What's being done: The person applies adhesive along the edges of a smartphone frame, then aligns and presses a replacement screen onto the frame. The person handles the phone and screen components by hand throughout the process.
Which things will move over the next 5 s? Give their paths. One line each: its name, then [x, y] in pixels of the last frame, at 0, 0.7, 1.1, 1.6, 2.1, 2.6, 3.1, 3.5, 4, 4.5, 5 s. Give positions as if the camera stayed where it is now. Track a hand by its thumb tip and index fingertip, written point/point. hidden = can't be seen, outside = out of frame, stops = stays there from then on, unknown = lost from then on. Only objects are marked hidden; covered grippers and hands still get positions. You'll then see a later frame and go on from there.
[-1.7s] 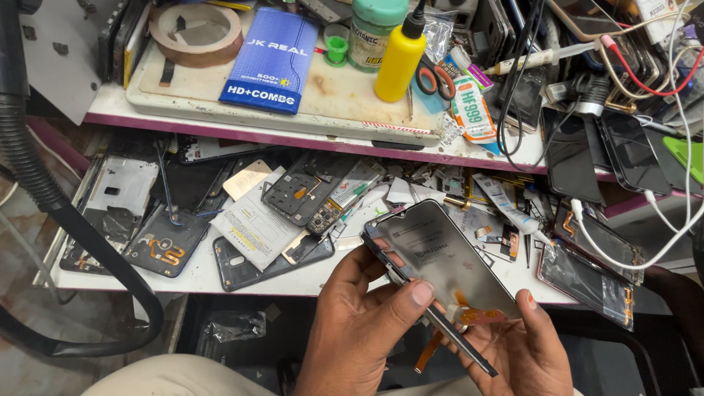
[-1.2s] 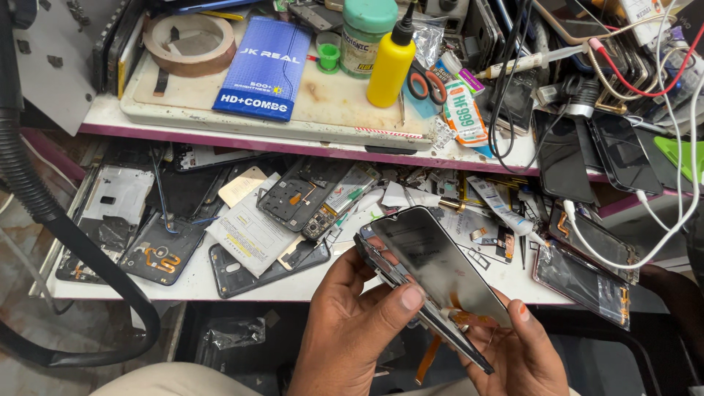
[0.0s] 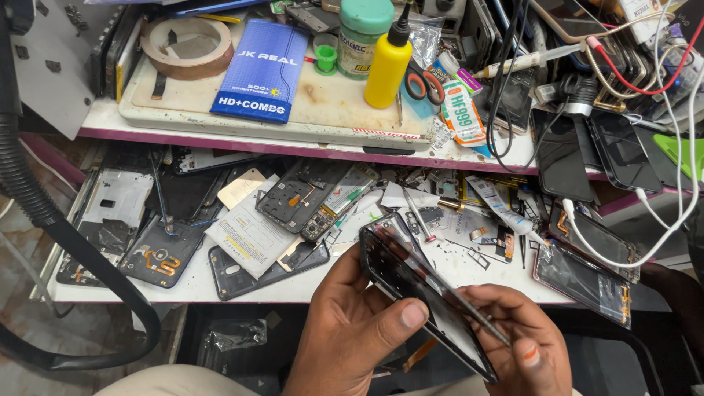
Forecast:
black replacement screen with pink lettering: [440, 286] [431, 290] [428, 293] [418, 290] [415, 290] [380, 293] [379, 298] [377, 295] [399, 279] [441, 329] [450, 349]
smartphone frame with exposed circuit board: [424, 308] [429, 313] [426, 315] [418, 305] [415, 293] hidden hidden hidden hidden hidden hidden
left hand: [415, 305]/[397, 236] [418, 308]/[393, 237] [417, 305]/[393, 238] [391, 281]/[380, 242] [377, 264]/[380, 260] [350, 263]/[354, 242] [366, 267]/[359, 231] [377, 279]/[367, 231] [352, 268]/[360, 241] [421, 303]/[430, 285] [448, 323]/[457, 314]
right hand: [530, 333]/[477, 290] [505, 350]/[477, 289] [498, 349]/[464, 305] [482, 373]/[457, 309] [476, 332]/[484, 312] [413, 358]/[426, 343] [464, 331]/[463, 303] [454, 329]/[453, 312] [477, 315]/[473, 301] [488, 320]/[483, 294] [481, 316]/[483, 296]

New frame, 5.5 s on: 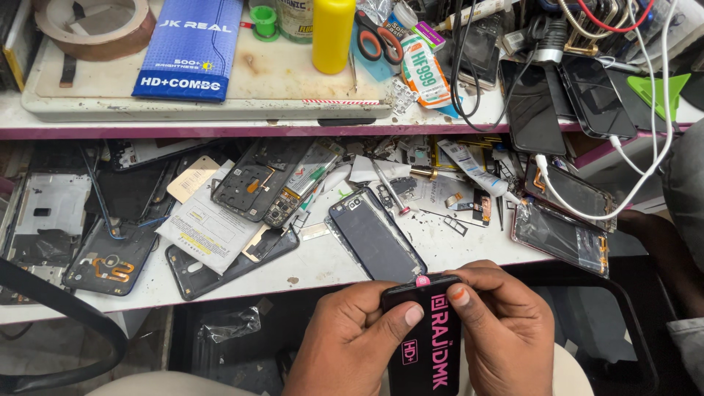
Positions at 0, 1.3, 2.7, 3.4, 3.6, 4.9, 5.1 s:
black replacement screen with pink lettering: [424, 338] [422, 338] [352, 261] [359, 260] [351, 257] [355, 257] [357, 258]
left hand: [416, 309]/[427, 301] [412, 307]/[422, 303] [302, 245]/[310, 223] [331, 260]/[326, 228] [332, 259]/[324, 219] [322, 260]/[312, 216] [324, 261]/[316, 217]
right hand: [455, 290]/[452, 276] [450, 290]/[446, 277] [427, 302]/[423, 303] [435, 286]/[428, 298] [434, 285]/[425, 294] [436, 294]/[434, 296] [439, 292]/[434, 295]

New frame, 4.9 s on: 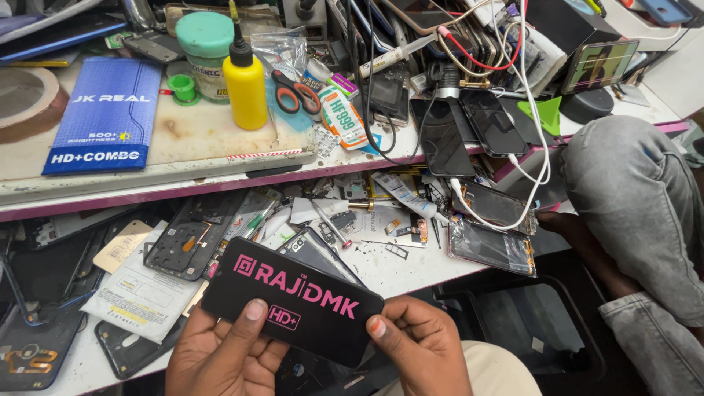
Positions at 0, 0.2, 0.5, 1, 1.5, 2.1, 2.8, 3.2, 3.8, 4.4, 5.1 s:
black replacement screen with pink lettering: [293, 301] [293, 302] [299, 299] [318, 314] [322, 309] [325, 316] [296, 319] hidden hidden hidden hidden
smartphone frame with exposed circuit board: hidden hidden hidden hidden hidden hidden [296, 316] [273, 363] [261, 373] [288, 374] [317, 379]
left hand: [257, 311]/[246, 269] [259, 312]/[249, 269] [277, 326]/[259, 273] [304, 328]/[284, 276] [314, 339]/[278, 270] [312, 342]/[283, 280] [275, 319]/[241, 275] [172, 328]/[254, 272] [167, 324]/[256, 274] [215, 319]/[292, 286] [273, 322]/[336, 304]
right hand: [374, 323]/[374, 325] [376, 321]/[373, 324] [379, 315]/[370, 311] [386, 308]/[379, 308] [388, 302]/[376, 309] [374, 311]/[368, 313] [344, 350]/[353, 335] outside outside outside/[297, 395] [322, 383]/[314, 355]

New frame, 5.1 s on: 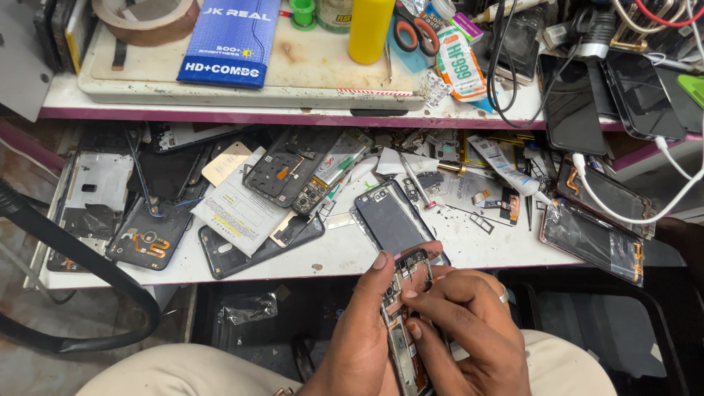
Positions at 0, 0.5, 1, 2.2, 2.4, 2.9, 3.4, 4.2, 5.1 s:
smartphone frame with exposed circuit board: [409, 319] [395, 307] [380, 301] [387, 299] [385, 301] [387, 301] stops
left hand: [375, 254]/[436, 253] [344, 239]/[410, 230] [323, 236]/[387, 223] [346, 241]/[393, 227] [349, 242]/[396, 228] [355, 247]/[395, 226] [351, 245]/[392, 229] [349, 248]/[391, 230] [359, 248]/[404, 232]
right hand: [411, 324]/[411, 296] [442, 325]/[450, 323] [444, 324]/[456, 309] [400, 325]/[399, 299] [395, 323]/[394, 289] [391, 322]/[390, 289] [390, 320]/[387, 289] [393, 323]/[386, 290] [403, 325]/[404, 294]

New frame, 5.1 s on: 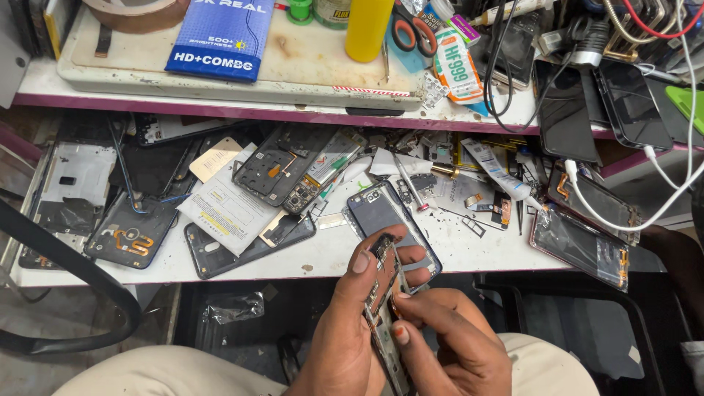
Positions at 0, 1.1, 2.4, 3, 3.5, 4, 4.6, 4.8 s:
smartphone frame with exposed circuit board: [385, 311] [388, 316] [379, 297] [388, 296] [410, 289] [420, 292] [444, 308] [443, 306]
left hand: [358, 253]/[402, 236] [352, 254]/[384, 233] [336, 246]/[373, 235] [332, 240]/[385, 248] [421, 328]/[396, 232] [421, 331]/[400, 227] [407, 349]/[439, 236] [418, 333]/[438, 236]
right hand: [399, 331]/[401, 299] [398, 320]/[390, 295] [393, 321]/[388, 301] [395, 317]/[399, 301] [427, 306]/[434, 272] [445, 303]/[455, 273] [451, 319]/[473, 231] [454, 316]/[476, 232]

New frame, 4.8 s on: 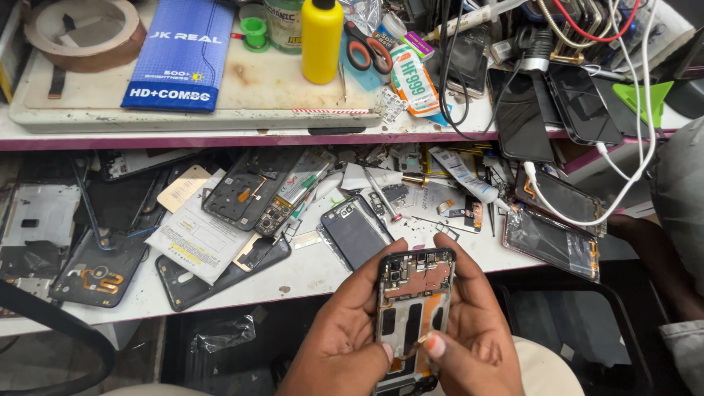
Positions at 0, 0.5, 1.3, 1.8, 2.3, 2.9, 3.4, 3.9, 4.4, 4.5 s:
smartphone frame with exposed circuit board: [414, 319] [423, 312] [440, 304] [443, 304] [440, 303] [443, 306] [456, 303] [463, 304] [448, 308] [447, 308]
left hand: [390, 349]/[404, 249] [397, 327]/[389, 237] [409, 342]/[419, 317] [412, 353]/[427, 330] [432, 344]/[432, 326] [428, 330]/[426, 324] [443, 344]/[433, 318] [447, 349]/[436, 326] [435, 336]/[406, 338] [433, 335]/[405, 336]
right hand: [423, 329]/[442, 241] [429, 305]/[468, 235] [450, 302]/[499, 233] [452, 301]/[499, 237] [447, 303]/[489, 241] [452, 308]/[489, 254] [469, 302]/[510, 251] [477, 301]/[519, 250] [464, 308]/[496, 254] [460, 312]/[494, 254]

